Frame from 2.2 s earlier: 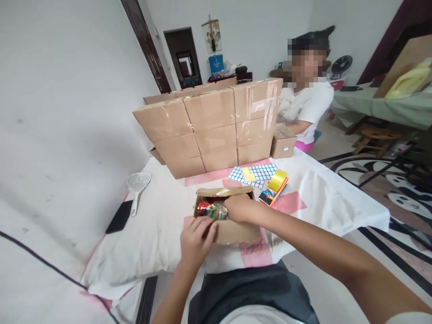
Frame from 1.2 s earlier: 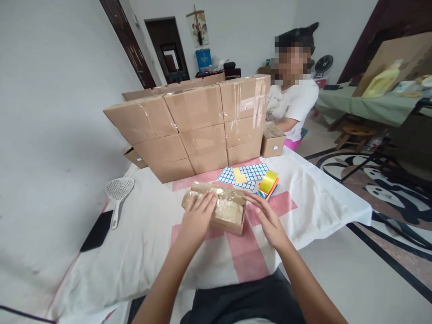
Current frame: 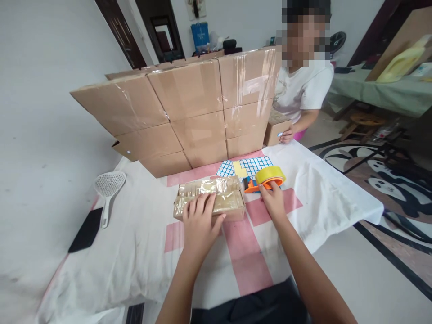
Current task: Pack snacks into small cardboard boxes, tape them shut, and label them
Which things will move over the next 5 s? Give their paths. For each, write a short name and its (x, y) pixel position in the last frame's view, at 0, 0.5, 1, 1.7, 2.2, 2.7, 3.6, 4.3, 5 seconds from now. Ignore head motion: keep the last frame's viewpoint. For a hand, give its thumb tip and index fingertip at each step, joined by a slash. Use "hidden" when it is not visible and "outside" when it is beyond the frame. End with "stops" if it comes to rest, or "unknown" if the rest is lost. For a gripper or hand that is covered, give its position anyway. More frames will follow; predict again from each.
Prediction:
orange and blue tape dispenser with yellow tape: (265, 180) (266, 182) (264, 188) (267, 215) (266, 215) (269, 216) (269, 221) (280, 214) (283, 267)
left hand: (222, 211)/(216, 194) (242, 255)/(248, 255) (250, 255)/(255, 256) (257, 247)/(251, 229) (265, 241)/(266, 234) (267, 240)/(267, 241) (265, 249)/(263, 248) (266, 261)/(264, 261) (270, 270)/(255, 226)
right hand: (259, 184)/(263, 188) (255, 181)/(260, 186) (264, 188)/(263, 186) (268, 205)/(268, 211) (267, 205)/(266, 210) (271, 207)/(268, 211) (277, 207)/(269, 213) (296, 199)/(282, 202) (297, 254)/(273, 235)

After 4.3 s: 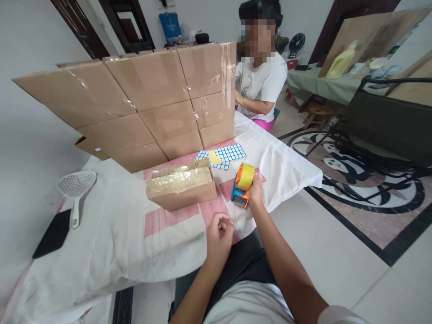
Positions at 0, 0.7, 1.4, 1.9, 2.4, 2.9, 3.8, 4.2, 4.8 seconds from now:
orange and blue tape dispenser with yellow tape: (243, 184) (239, 213) (244, 210) (239, 205) (236, 192) (237, 194) (231, 207) (233, 207) (237, 208)
strip of clear tape: hidden hidden hidden hidden (235, 233) (233, 244) (232, 264) (232, 262) (227, 264)
left hand: (231, 221)/(230, 221) (230, 222)/(220, 194) (233, 234)/(230, 224) (236, 232)/(242, 231) (233, 237)/(239, 241) (233, 248)/(236, 249) (228, 277)/(233, 267) (228, 269)/(232, 264) (224, 257)/(226, 265)
right hand: (254, 170)/(246, 175) (247, 204)/(234, 198) (256, 202)/(241, 198) (253, 206)/(235, 203) (253, 180)/(234, 181) (246, 183)/(239, 180) (228, 197)/(230, 193) (233, 200)/(233, 195) (248, 196)/(244, 196)

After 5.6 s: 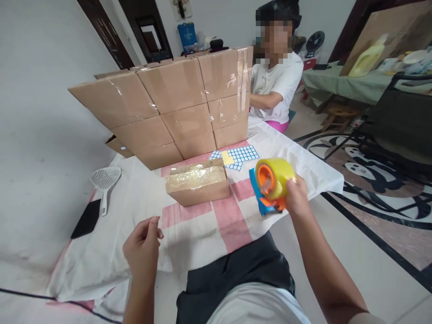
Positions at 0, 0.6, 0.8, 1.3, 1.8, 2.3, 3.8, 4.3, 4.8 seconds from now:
small taped cardboard box: (198, 183) (198, 183) (198, 183) (195, 182) (198, 183) (200, 183) (181, 170) stops
orange and blue tape dispenser with yellow tape: (271, 184) (256, 170) stops
strip of clear tape: (162, 230) (170, 204) (178, 203) (182, 205) (172, 179) (176, 179) hidden hidden hidden
left hand: (155, 220)/(157, 220) (166, 202)/(159, 194) (175, 208)/(173, 198) (178, 212)/(178, 205) (180, 195)/(176, 186) (184, 196)/(176, 185) (169, 202)/(145, 194) unknown
right hand: (288, 179)/(275, 182) (259, 156)/(269, 146) (191, 183)/(188, 177) (172, 199)/(168, 198) (167, 170)/(168, 173) (178, 172)/(179, 175) (241, 148)/(240, 143) (233, 151)/(233, 150) (242, 142)/(241, 145)

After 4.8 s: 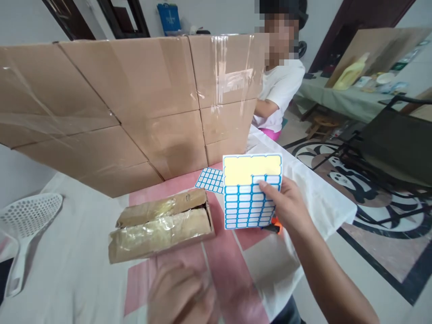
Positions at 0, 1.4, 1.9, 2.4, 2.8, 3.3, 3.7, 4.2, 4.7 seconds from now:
partly used blue label sheet with yellow backing: (251, 191) (244, 217) (240, 217) (238, 223) (249, 219) (253, 224) (255, 229) (250, 196) (235, 180)
small blue-edged label sticker: hidden hidden hidden hidden hidden hidden hidden (224, 202) (209, 194)
left hand: (209, 275)/(218, 277) (244, 210)/(249, 214) (237, 211)/(240, 217) (238, 215)/(244, 221) (242, 218)/(238, 207) (251, 230)/(250, 222) (245, 231)/(250, 228) (219, 209)/(228, 201) (206, 199)/(211, 187)
right hand: (260, 182)/(255, 181) (258, 214)/(251, 225) (246, 214)/(245, 229) (247, 217)/(240, 223) (261, 217)/(255, 206) (256, 227)/(247, 221) (253, 230)/(249, 236) (266, 183)/(260, 187) (241, 172)/(239, 162)

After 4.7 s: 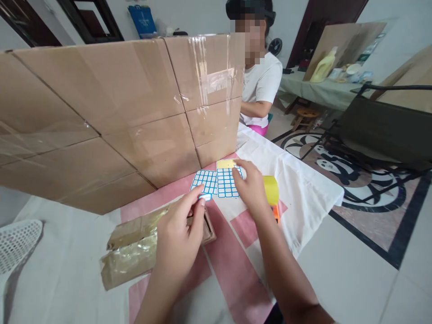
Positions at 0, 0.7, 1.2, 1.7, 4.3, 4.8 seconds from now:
small taped cardboard box: (152, 245) (170, 230) (175, 227) (173, 228) (256, 131) (256, 131)
small blue-edged label sticker: (205, 197) (218, 209) (212, 215) (210, 216) hidden hidden
left hand: (202, 203)/(205, 190) (183, 199)/(180, 192) (186, 199)/(186, 198) (187, 198)/(185, 199) outside (32, 166)/(24, 163)
right hand: (234, 170)/(231, 160) (218, 206)/(220, 215) (212, 210)/(218, 222) (209, 212)/(216, 222) (76, 239)/(50, 219) outside

